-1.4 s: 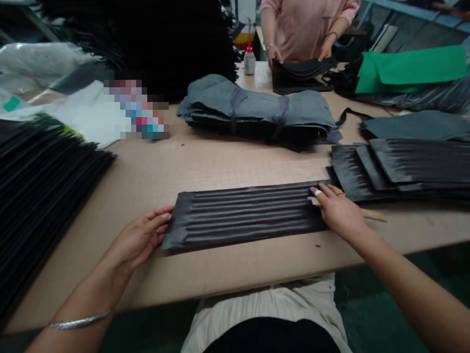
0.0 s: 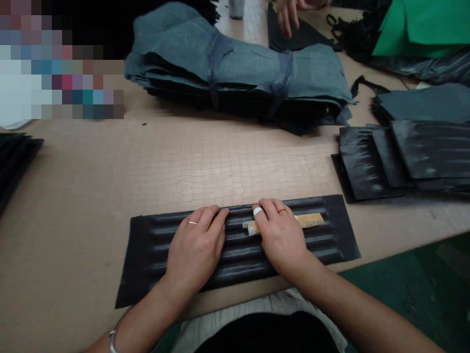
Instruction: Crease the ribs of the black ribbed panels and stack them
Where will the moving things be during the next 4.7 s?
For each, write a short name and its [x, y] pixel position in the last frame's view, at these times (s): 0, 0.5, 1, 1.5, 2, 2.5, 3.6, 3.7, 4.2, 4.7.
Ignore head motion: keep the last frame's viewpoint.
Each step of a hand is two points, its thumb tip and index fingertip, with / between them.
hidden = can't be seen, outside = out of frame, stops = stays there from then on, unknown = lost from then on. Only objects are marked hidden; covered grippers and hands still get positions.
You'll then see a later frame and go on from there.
black ribbed panel: [239, 247] [247, 244] [248, 246] [236, 250] [228, 248] [254, 248] [254, 241] [257, 230] [263, 233] [252, 235]
wooden creasing tool with taped tip: [285, 224] [314, 220] [353, 224] [223, 225] [319, 218] [349, 221] [336, 207] [334, 206] [314, 287] [307, 286]
left hand: [226, 225]/[231, 210] [208, 225]/[212, 213] [158, 234]/[164, 219] [166, 235]/[175, 219] unknown
right hand: [253, 220]/[248, 216] [292, 214]/[282, 208] [329, 212]/[322, 204] [190, 226]/[195, 223] [297, 209]/[289, 212] [334, 212]/[320, 207] unknown

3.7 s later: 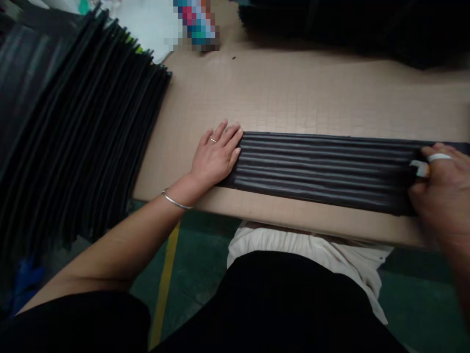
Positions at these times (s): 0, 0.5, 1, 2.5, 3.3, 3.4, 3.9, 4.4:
black ribbed panel: [319, 171] [329, 171] [314, 171] [313, 171] [332, 173] [334, 175] [325, 173] [327, 173]
wooden creasing tool with taped tip: [441, 172] [375, 236] [367, 233] [456, 256] [350, 231] [330, 225] [277, 216] [320, 226]
left hand: [237, 152]/[243, 134] [293, 224]/[311, 212] [303, 219]/[317, 204] [365, 234]/[385, 222] [251, 211]/[263, 194] [245, 210]/[254, 193] [238, 208]/[242, 195] [236, 206]/[243, 194]
right hand: [421, 177]/[426, 155] [346, 229]/[328, 203] [330, 223]/[322, 202] [417, 246]/[402, 211] [329, 229]/[311, 204] [299, 221]/[286, 204] [242, 212]/[243, 199] [293, 219]/[283, 198]

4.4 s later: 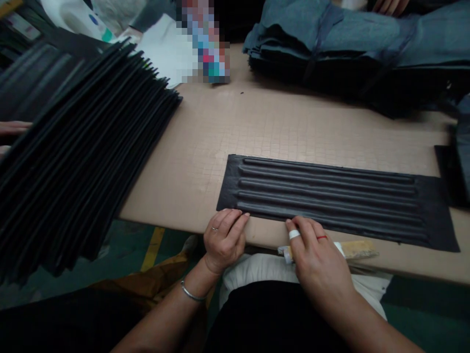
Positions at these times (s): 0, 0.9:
black ribbed panel: [330, 198] [309, 196]
wooden creasing tool with taped tip: [328, 251] outside
right hand: [299, 243]/[288, 222] [438, 276]/[416, 243]

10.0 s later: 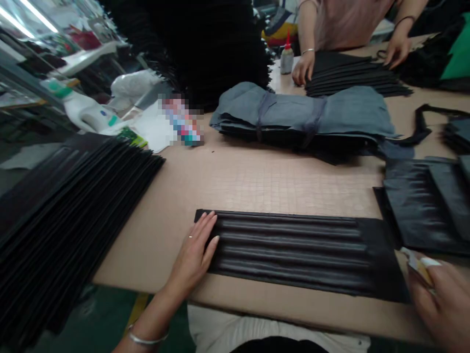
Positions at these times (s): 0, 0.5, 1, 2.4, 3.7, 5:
black ribbed panel: [294, 251] [287, 263] [253, 259] [263, 260] [278, 252] [270, 251]
wooden creasing tool with taped tip: hidden hidden [262, 224] [273, 207] [318, 234] [446, 271]
left hand: [216, 237]/[217, 217] [203, 237]/[204, 216] [205, 234]/[200, 210] [206, 233]/[205, 210] [219, 229]/[214, 206] [216, 230]/[214, 205]

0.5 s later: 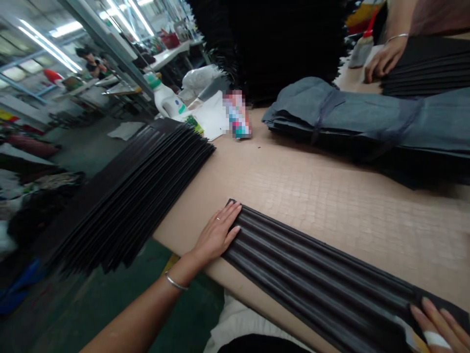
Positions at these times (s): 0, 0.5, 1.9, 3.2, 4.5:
black ribbed panel: [323, 284] [286, 267] [297, 272] [316, 270] [305, 265]
wooden creasing tool with taped tip: hidden [304, 235] [320, 220] [379, 269] outside
left hand: [239, 228]/[242, 208] [241, 226]/[240, 201] [242, 224]/[244, 203] [254, 225]/[253, 201] [252, 225]/[253, 200]

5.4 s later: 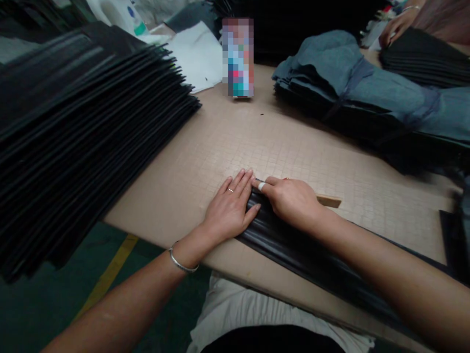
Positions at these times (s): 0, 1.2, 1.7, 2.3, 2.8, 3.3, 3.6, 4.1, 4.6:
black ribbed panel: [323, 255] [322, 246] [320, 253] [304, 237] [306, 237] [320, 245] [315, 246] [308, 239] [307, 237]
wooden creasing tool with taped tip: [301, 193] outside [295, 220] [446, 294] outside [303, 211] [305, 202] outside outside
left hand: [259, 206]/[255, 178] [255, 195]/[257, 174] [249, 188]/[256, 174] [254, 188]/[257, 172] [253, 187]/[256, 172] [252, 189]/[256, 174] [252, 189]/[257, 174] [252, 188]/[257, 172] [252, 188]/[255, 167]
right hand: [269, 192]/[257, 188] outside/[429, 267] [260, 208]/[250, 191] [387, 273]/[351, 243] outside/[432, 280] [270, 207]/[255, 199] [267, 203]/[263, 206] [410, 269]/[367, 252] outside/[427, 281]

